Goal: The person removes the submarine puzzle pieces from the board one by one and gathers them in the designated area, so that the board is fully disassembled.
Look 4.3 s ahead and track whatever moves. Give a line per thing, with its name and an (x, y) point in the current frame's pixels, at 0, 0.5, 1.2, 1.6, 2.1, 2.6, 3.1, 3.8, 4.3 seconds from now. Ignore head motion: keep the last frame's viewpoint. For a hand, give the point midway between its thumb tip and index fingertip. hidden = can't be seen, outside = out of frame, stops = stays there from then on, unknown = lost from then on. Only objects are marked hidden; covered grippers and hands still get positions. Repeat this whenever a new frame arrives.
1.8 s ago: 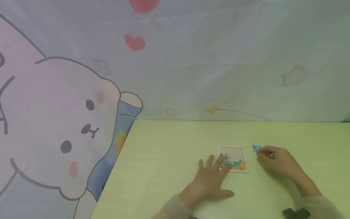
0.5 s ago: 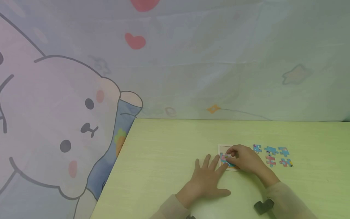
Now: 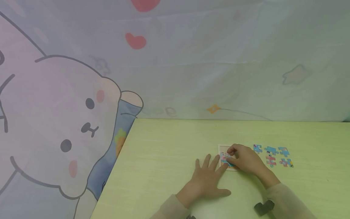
pink and blue puzzle piece: (224, 156) (225, 156) (228, 155) (240, 154) (255, 157) (258, 158) (257, 158) hidden hidden
right hand: (223, 153) (223, 153) (226, 151) (237, 149) (251, 152) (254, 154) (253, 153) (239, 156) (233, 159)

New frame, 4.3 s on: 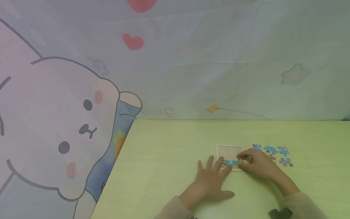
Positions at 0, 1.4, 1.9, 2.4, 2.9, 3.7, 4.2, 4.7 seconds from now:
yellow-orange corner puzzle piece: (240, 164) (239, 164) (246, 164) (269, 168) (288, 175) (292, 178) stops
right hand: (232, 158) (234, 156) (241, 155) (260, 158) (277, 163) (281, 165) (266, 161) (240, 160)

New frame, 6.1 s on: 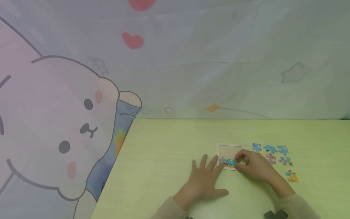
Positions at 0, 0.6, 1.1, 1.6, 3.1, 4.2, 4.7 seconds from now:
turquoise edge puzzle piece: (232, 162) (235, 163) (251, 165) (268, 171) (273, 173) stops
right hand: (230, 160) (233, 158) (248, 159) (264, 164) (255, 161) (219, 157) (219, 158)

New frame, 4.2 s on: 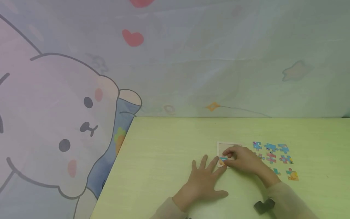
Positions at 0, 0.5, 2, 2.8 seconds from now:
blue and orange corner puzzle piece: (223, 161) (223, 161) (249, 163) (259, 168)
right hand: (219, 155) (219, 156) (243, 154) (252, 161)

